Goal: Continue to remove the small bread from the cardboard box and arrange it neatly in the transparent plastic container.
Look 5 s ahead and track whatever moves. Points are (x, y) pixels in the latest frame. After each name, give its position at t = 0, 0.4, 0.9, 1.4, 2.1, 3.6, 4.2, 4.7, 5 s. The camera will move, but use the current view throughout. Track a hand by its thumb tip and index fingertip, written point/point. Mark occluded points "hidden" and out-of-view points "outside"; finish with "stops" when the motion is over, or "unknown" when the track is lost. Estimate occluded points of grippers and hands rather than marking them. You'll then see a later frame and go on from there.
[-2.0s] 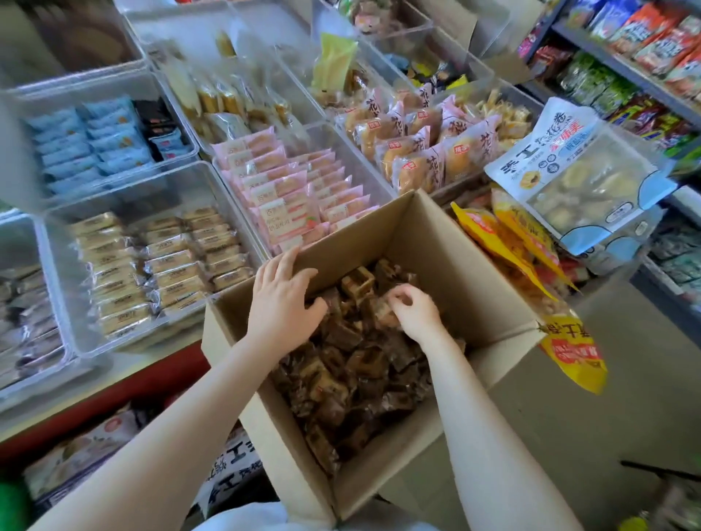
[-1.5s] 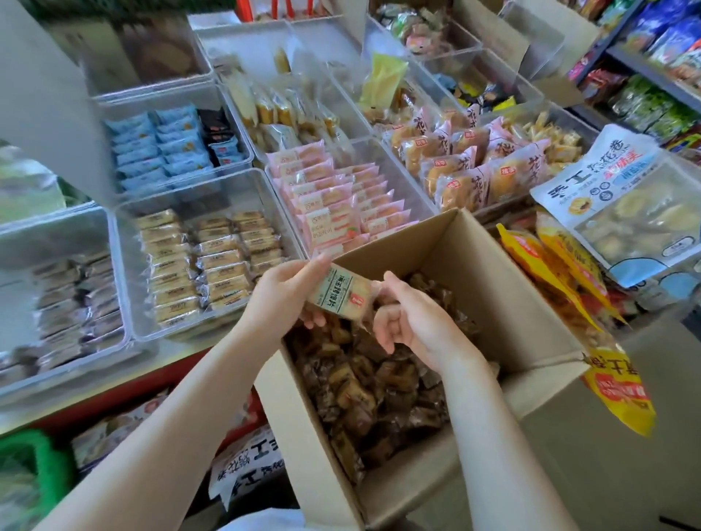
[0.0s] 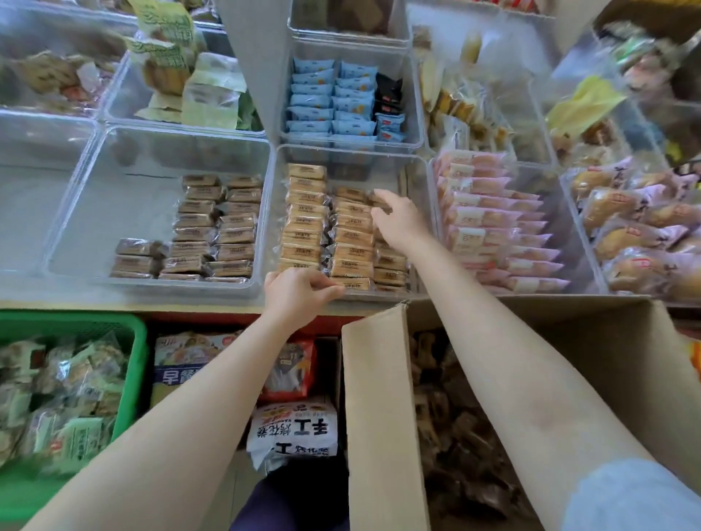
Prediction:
wrapped golden small bread: hidden hidden hidden (491, 487) (424, 293) (350, 198) stops
left hand: (345, 279)/(336, 283) (428, 342)/(427, 317) (494, 455)/(487, 454) (492, 450)/(476, 453) (430, 294)/(423, 301) (340, 282)/(315, 289) (559, 441)/(559, 445) (522, 440)/(527, 443) (603, 477)/(572, 441)
right hand: (382, 210)/(377, 193) (537, 381)/(508, 382) (537, 519)/(537, 479) (518, 500)/(506, 491) (475, 311)/(464, 304) (351, 201)/(350, 191) (560, 427)/(562, 435) (561, 496)/(570, 491) (582, 419)/(563, 453)

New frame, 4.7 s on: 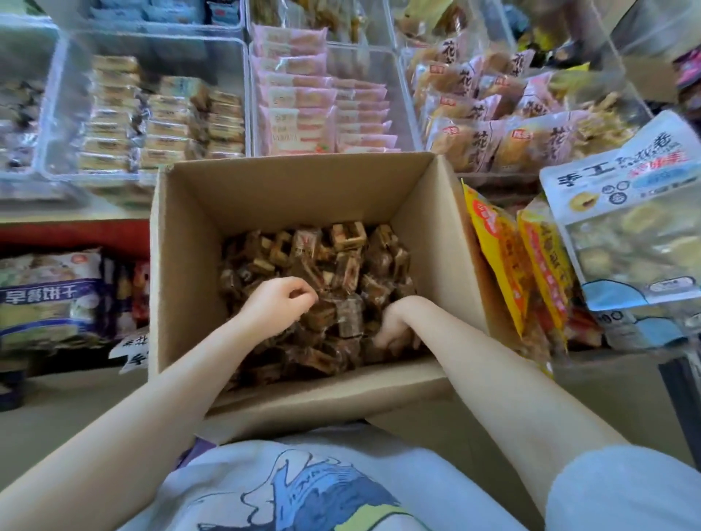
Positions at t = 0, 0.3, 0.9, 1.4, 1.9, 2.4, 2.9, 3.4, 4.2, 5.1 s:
wrapped golden small bread: hidden (348, 295) (222, 193) (171, 64) (176, 90) (167, 80) (173, 82) (168, 74) stops
left hand: (315, 293)/(322, 296) (349, 299)/(345, 282) (186, 164)/(183, 141) (96, 140)/(102, 122) (105, 134)/(101, 106) (107, 137)/(102, 107) (107, 137)/(102, 108) (103, 138)/(110, 134) (165, 250)/(175, 211) (154, 170)/(152, 148)
right hand: (376, 346)/(391, 345) (356, 262)/(340, 295) (214, 171)/(216, 173) (159, 67)/(170, 55) (133, 65)/(182, 76) (141, 85)/(172, 68) (153, 85)/(167, 69) (164, 62)/(154, 66) (221, 334)/(225, 326) (180, 163)/(165, 158)

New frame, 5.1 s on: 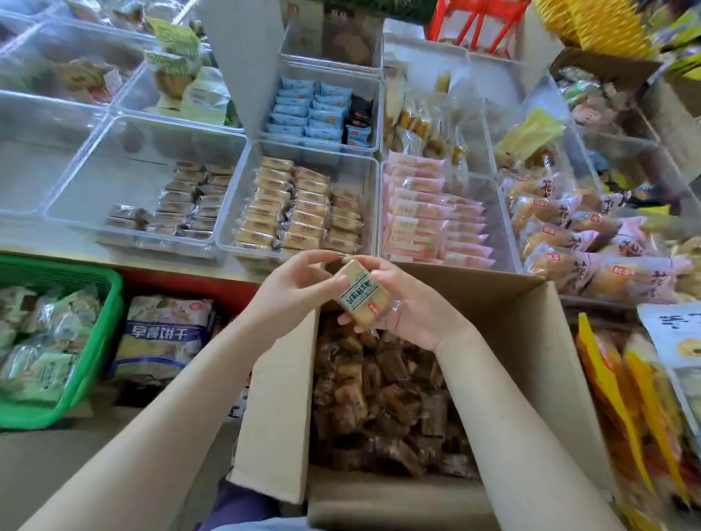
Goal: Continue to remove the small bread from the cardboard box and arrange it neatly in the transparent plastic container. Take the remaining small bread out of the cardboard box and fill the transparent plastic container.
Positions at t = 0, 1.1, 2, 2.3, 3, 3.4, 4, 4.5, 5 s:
wrapped golden small bread: (363, 293) (316, 164) (309, 165) stops
wrapped brown small bread: hidden hidden hidden hidden (394, 338) (382, 301) (99, 198) (132, 172) (137, 202)
left hand: (346, 273)/(338, 251) (270, 220)/(269, 198) (263, 220)/(260, 210) (332, 256)/(338, 234) (350, 302)/(361, 256) (377, 305)/(381, 274) (37, 174)/(51, 180) (86, 214)/(59, 176) (84, 211)/(57, 172)
right hand: (364, 269)/(345, 260) (318, 163)/(329, 161) (326, 155)/(317, 171) (412, 269)/(392, 282) (387, 342)/(398, 342) (393, 276)/(371, 281) (73, 183)/(82, 184) (120, 171)/(125, 162) (132, 196)/(139, 199)

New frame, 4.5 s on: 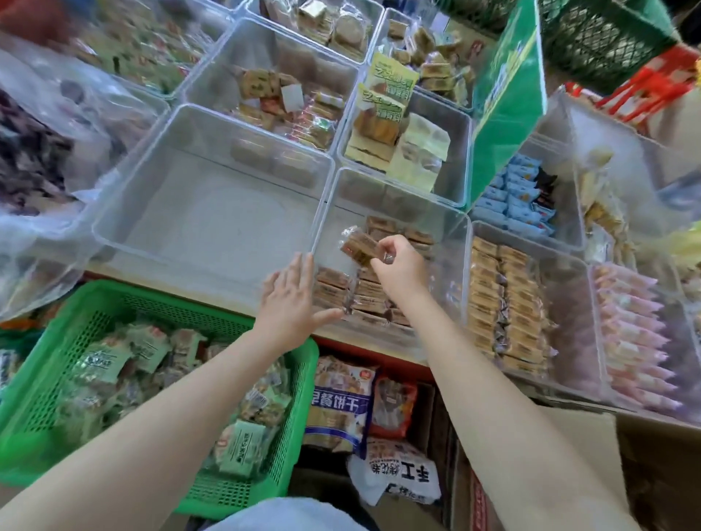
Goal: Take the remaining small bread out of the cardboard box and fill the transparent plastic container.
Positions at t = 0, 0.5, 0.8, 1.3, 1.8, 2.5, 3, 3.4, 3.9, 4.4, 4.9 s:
wrapped brown small bread: (363, 247) (336, 264) stops
wrapped brown small bread: hidden hidden hidden hidden hidden (529, 362) (373, 239) (339, 243) (339, 250) stops
left hand: (345, 307)/(306, 250) (343, 303)/(306, 247) (345, 305)/(320, 262) (682, 479)/(693, 441) (649, 471)/(672, 417) (541, 354)/(538, 349) (341, 298)/(307, 246) (340, 300)/(306, 244) (361, 302)/(338, 251) outside (637, 469)/(677, 418)
right hand: (372, 257)/(375, 245) (354, 270)/(347, 267) (400, 301)/(386, 295) (700, 521)/(680, 511) (608, 481)/(599, 479) (597, 415)/(587, 370) (373, 253)/(381, 246) (347, 252)/(346, 243) (405, 307)/(390, 307) outside/(700, 499) (640, 490)/(642, 472)

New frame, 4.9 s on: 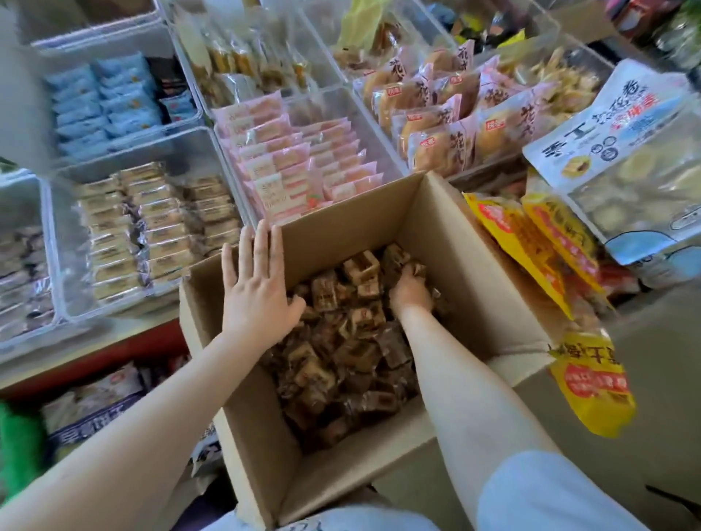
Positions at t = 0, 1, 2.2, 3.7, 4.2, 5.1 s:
wrapped brown small bread: (414, 270) outside outside hidden hidden outside
wrapped brown small bread: hidden hidden hidden hidden (346, 271) outside
left hand: (297, 294)/(271, 226) outside outside (300, 277)/(284, 210) (305, 280)/(285, 213) outside
right hand: (403, 287)/(409, 267) outside outside (411, 266)/(409, 266) (357, 257)/(352, 256) outside

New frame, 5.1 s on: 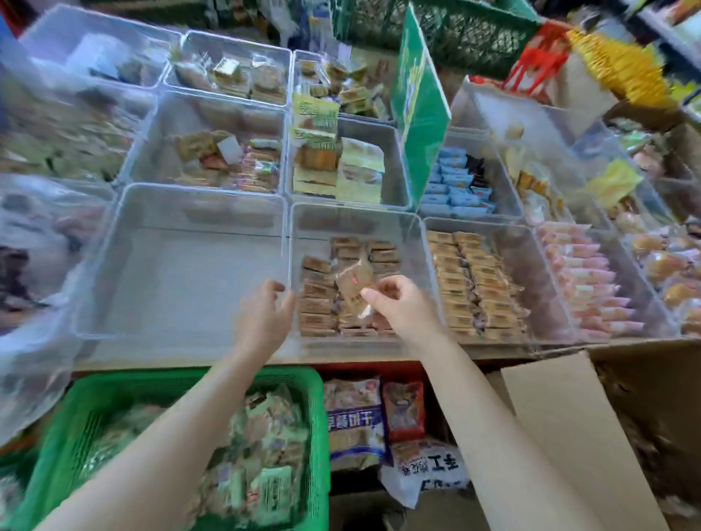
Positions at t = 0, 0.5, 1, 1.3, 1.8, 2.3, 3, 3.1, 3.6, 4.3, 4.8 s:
wrapped brown small bread: (355, 281) (320, 233) (311, 253) stops
wrapped brown small bread: hidden hidden hidden hidden hidden hidden hidden (620, 434) (698, 386) (390, 287) (314, 228)
left hand: (293, 285)/(285, 293) (295, 302)/(275, 306) (292, 300)/(272, 309) (294, 301)/(273, 311) (289, 299)/(267, 292) (617, 370)/(606, 354) (622, 379)/(622, 333) (624, 379)/(623, 333) outside (304, 294)/(280, 276) (291, 288)/(272, 265)
right hand: (362, 287)/(371, 285) (324, 243)/(328, 234) (318, 260)/(316, 248) (299, 265)/(310, 245) (308, 285)/(307, 282) (688, 354)/(669, 355) (622, 453)/(614, 440) (621, 434)/(615, 422) (660, 369)/(656, 384) (392, 288)/(391, 286) (323, 235)/(323, 224)

